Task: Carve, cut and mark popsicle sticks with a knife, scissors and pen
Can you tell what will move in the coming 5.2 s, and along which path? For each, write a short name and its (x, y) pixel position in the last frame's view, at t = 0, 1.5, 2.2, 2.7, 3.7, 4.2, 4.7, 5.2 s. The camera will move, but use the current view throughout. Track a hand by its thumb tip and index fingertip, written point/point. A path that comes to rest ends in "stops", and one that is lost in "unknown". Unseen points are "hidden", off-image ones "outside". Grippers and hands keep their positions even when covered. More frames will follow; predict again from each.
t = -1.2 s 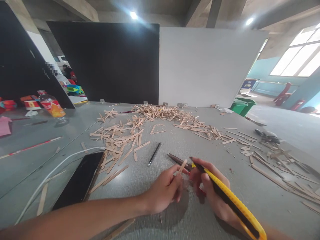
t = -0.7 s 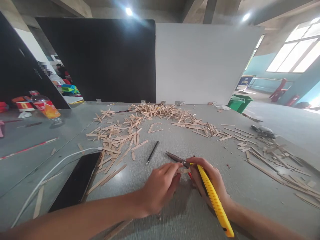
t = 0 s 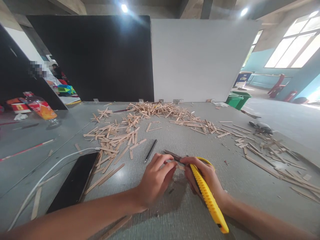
yellow utility knife: (207, 196) (202, 198) (200, 197) (199, 195) (198, 199) (197, 199) (199, 196) (199, 196)
left hand: (174, 167)/(179, 165) (175, 167)/(177, 175) (172, 166)/(174, 173) (171, 162)/(174, 167) (171, 172)/(177, 175) (170, 161)/(172, 168) (172, 160)/(172, 165) (174, 163)/(171, 165)
right hand: (184, 173)/(180, 165) (185, 185)/(174, 170) (185, 182)/(173, 169) (185, 179)/(174, 166) (186, 186)/(171, 170) (185, 183)/(173, 169) (186, 181)/(176, 165) (186, 180)/(175, 165)

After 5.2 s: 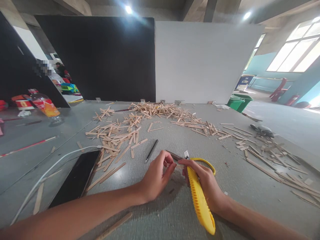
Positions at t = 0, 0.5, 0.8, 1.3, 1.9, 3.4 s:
yellow utility knife: (199, 197) (200, 197) (200, 197) (201, 196) (203, 189) (214, 201)
short carved popsicle stick: (178, 165) (178, 165) (177, 164) (178, 164) (181, 167) (168, 156)
left hand: (175, 163)/(172, 164) (174, 161)/(175, 162) (173, 161)/(175, 164) (175, 164)/(174, 168) (179, 170)/(181, 171) (176, 154)/(168, 159)
right hand: (187, 180)/(176, 165) (187, 182)/(177, 165) (187, 182)/(176, 166) (187, 177)/(178, 162) (187, 169)/(183, 157) (185, 171)/(180, 171)

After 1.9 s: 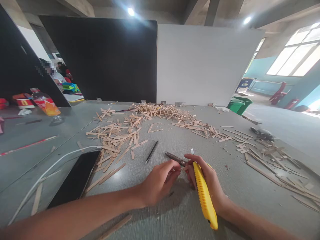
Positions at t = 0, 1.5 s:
yellow utility knife: (204, 192) (215, 204)
short carved popsicle stick: (182, 169) (170, 158)
left hand: (180, 172)/(181, 173) (177, 156)/(170, 161)
right hand: (188, 171)/(183, 159) (186, 173)/(181, 174)

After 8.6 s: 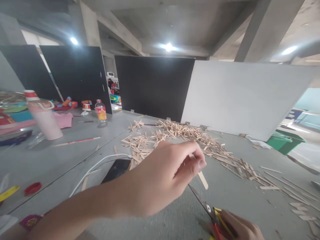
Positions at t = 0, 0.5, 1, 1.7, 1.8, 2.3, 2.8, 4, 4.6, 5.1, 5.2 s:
red and yellow scissors: hidden hidden (209, 211) (221, 214) (215, 220) (212, 219) (210, 218) outside stops
short carved popsicle stick: (199, 174) (176, 169) (172, 172) (167, 174) (167, 174) hidden hidden hidden hidden hidden hidden
long popsicle stick: hidden hidden (171, 165) (171, 165) (171, 165) (171, 165) (171, 165) (169, 162) (189, 161) (180, 151) (179, 149)
left hand: (202, 160)/(200, 175) (174, 158)/(177, 164) (163, 169)/(162, 166) (169, 168)/(168, 163) (168, 169)/(167, 163) (167, 172)/(166, 166) (173, 164)/(172, 160) (172, 169)/(172, 163) (179, 166)/(172, 162) (172, 154)/(167, 157) (170, 152)/(166, 152)

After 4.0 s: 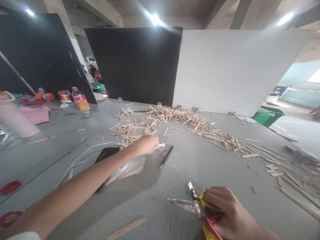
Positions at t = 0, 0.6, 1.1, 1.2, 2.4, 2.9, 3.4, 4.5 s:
red and yellow scissors: (199, 208) (199, 208) (198, 207) (198, 207) (198, 207) (197, 205) (205, 223) (236, 193)
long popsicle stick: (158, 146) (174, 142) (166, 134) (166, 132) (165, 147) (165, 147) (165, 147) (217, 156)
plain popsicle stick: hidden hidden hidden hidden hidden hidden (174, 135) (201, 157)
left hand: (161, 152)/(162, 147) (163, 147)/(155, 145) (157, 138)/(151, 140) (156, 136)/(150, 136) (156, 122)/(148, 128) (159, 121)/(159, 127) (174, 140)/(172, 136) (222, 169)/(200, 180)
right hand: (202, 211)/(215, 218) (201, 210)/(214, 218) (202, 210)/(215, 218) (201, 209)/(215, 218) (200, 211)/(215, 218) (200, 210)/(216, 218) outside (231, 144)/(225, 141)

